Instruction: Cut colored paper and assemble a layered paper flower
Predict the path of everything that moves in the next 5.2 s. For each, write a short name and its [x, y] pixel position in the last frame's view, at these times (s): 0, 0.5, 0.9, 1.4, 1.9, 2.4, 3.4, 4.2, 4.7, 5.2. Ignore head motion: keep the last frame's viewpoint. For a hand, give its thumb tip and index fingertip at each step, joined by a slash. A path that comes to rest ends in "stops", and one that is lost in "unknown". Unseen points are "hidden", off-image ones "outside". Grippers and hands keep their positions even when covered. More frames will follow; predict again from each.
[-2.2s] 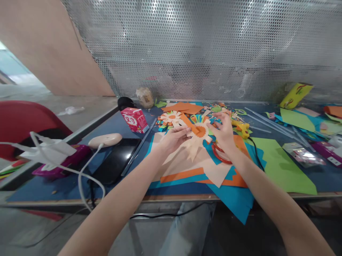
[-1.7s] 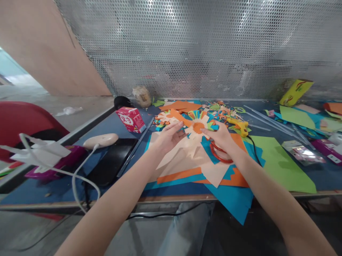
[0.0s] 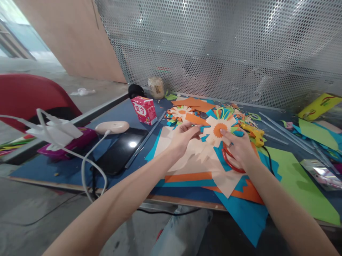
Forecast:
layered orange, blue and cream paper flower: [220, 131] [220, 131] [221, 130] [225, 140] [230, 145] [215, 130] [214, 133] [210, 128] [203, 121] [201, 119]
scissors with red and yellow handles: [228, 154] [228, 154] [228, 154] [228, 154] [228, 154] [228, 154] [228, 154] [228, 154] [227, 147] [230, 142]
left hand: [203, 127]/[200, 129] [208, 129]/[204, 124] [210, 132]/[205, 126] [211, 142]/[211, 140] [211, 149]/[221, 147] [206, 131]/[203, 127] [209, 132]/[204, 125] [207, 132]/[202, 134] [201, 124]/[193, 122] [196, 120]/[192, 121]
right hand: [221, 130]/[233, 135] [221, 130]/[230, 134] [222, 129]/[232, 134] [225, 138]/[226, 139] unknown

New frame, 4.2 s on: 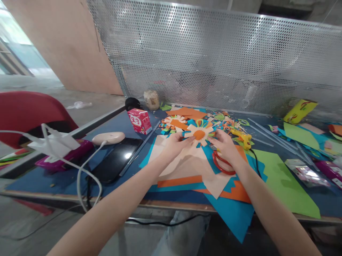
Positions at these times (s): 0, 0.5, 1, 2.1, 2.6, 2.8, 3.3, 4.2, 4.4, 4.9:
layered orange, blue and cream paper flower: [199, 134] [193, 128] [191, 127] [195, 142] [187, 127] [185, 128] [198, 134] [191, 124] [170, 109] [163, 105]
scissors with red and yellow handles: [218, 154] [217, 151] [219, 146] [217, 150] [223, 133] [227, 128] [222, 132] [223, 129] [219, 134] [208, 143]
left hand: [196, 138]/[193, 140] [190, 131]/[184, 129] [186, 128]/[183, 129] [191, 135]/[189, 132] [183, 126]/[180, 126] [186, 132]/[189, 131] [193, 145]/[192, 139] [188, 128]/[183, 119] [169, 114]/[162, 110] [161, 110]/[155, 109]
right hand: [206, 137]/[208, 134] [219, 155]/[221, 151] [218, 150]/[222, 151] [209, 147]/[209, 138] [217, 134]/[221, 129] [218, 131]/[230, 127] [209, 137]/[219, 133] [212, 134]/[223, 130] [210, 138]/[219, 134] [206, 150]/[211, 143]

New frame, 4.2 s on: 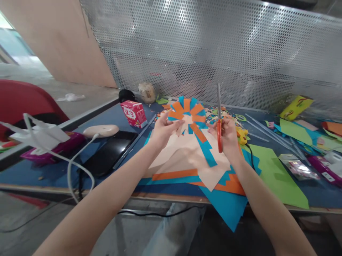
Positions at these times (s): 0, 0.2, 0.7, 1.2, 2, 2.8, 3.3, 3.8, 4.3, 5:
layered orange, blue and cream paper flower: [187, 117] [166, 102] [158, 97] [158, 97] [159, 99] [159, 99] [159, 100] [163, 102] [164, 103] [167, 104]
scissors with red and yellow handles: [220, 122] [217, 128] [208, 137] [206, 137] stops
left hand: [184, 122]/[180, 112] [164, 107]/[157, 103] [155, 102]/[149, 101] [155, 102]/[148, 101] [156, 103]/[150, 102] [156, 103]/[150, 102] [157, 103]/[150, 102] [160, 106]/[154, 106] [162, 108]/[154, 107] [165, 109]/[158, 105]
right hand: [209, 128]/[220, 124] [207, 132]/[216, 129] [202, 144]/[207, 137] [201, 143]/[207, 139] [201, 142]/[208, 140] [202, 139]/[209, 140] [201, 142]/[210, 141] [200, 142]/[209, 142] [201, 139]/[210, 141] [200, 142]/[210, 141]

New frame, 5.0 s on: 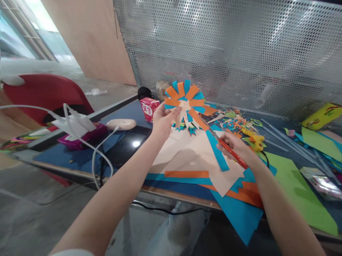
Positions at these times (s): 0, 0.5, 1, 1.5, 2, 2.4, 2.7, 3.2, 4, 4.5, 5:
layered orange, blue and cream paper flower: [185, 104] [185, 104] [186, 105] [181, 102] [186, 108] [188, 109] [189, 109] [189, 109] [178, 101] [183, 103] [185, 104]
left hand: [182, 108]/[175, 104] [183, 109]/[176, 103] [183, 110]/[176, 103] [178, 106]/[172, 102] [184, 109]/[178, 96] [185, 111]/[180, 97] [186, 111]/[180, 98] [185, 111]/[179, 97] [176, 103]/[166, 93] [180, 107]/[171, 98] [182, 110]/[172, 100]
right hand: [214, 144]/[224, 144] [215, 144]/[223, 144] [214, 144]/[223, 143] [218, 141]/[226, 144] [216, 151]/[223, 149] [218, 143]/[223, 148] [217, 146]/[222, 148] unknown

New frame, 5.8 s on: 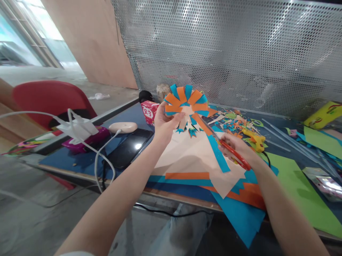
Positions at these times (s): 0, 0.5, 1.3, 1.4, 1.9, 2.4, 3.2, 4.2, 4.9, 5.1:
layered orange, blue and cream paper flower: [186, 108] [187, 109] [186, 108] [182, 106] [195, 128] [214, 143] [221, 148] [235, 134] [239, 128] [237, 129]
scissors with red and yellow handles: [222, 143] [223, 143] [223, 143] [223, 144] [215, 149] [231, 157] stops
left hand: [185, 114]/[173, 105] [185, 115]/[173, 105] [184, 113]/[174, 105] [181, 112]/[172, 105] [192, 126]/[193, 124] unknown
right hand: [216, 142]/[224, 146] [221, 136]/[226, 145] [217, 144]/[225, 145] [217, 146]/[225, 146] [216, 152]/[221, 143] [220, 143]/[225, 139] [224, 140]/[228, 139] [241, 126]/[243, 127] [247, 122]/[249, 127] [245, 122]/[247, 127]

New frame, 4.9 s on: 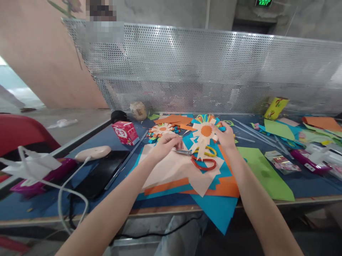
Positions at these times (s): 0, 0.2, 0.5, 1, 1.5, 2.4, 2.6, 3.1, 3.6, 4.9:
layered orange, blue and cream paper flower: [206, 131] [205, 132] [203, 133] [199, 136] [196, 139] [194, 140] [190, 151] [184, 138] [179, 133] [170, 132]
yellow hot glue gun: [230, 137] [230, 137] [230, 137] [230, 137] [230, 137] [230, 137] [230, 137] [224, 133] [226, 131] [199, 124]
left hand: [183, 139]/[180, 150] [174, 135]/[176, 134] [178, 139]/[178, 129] [183, 138]/[182, 131] [189, 145]/[188, 138] [171, 132]/[179, 137] [182, 140]/[182, 143] [177, 136]/[173, 132] [171, 132]/[167, 129] [164, 130]/[161, 131]
right hand: [211, 125]/[215, 128] [209, 125]/[213, 128] [207, 127]/[210, 130] [203, 130]/[206, 128] [199, 132]/[205, 134] [202, 139]/[203, 137] [199, 149]/[201, 148] [217, 132]/[229, 131] [223, 134]/[234, 132] [202, 136]/[199, 125]

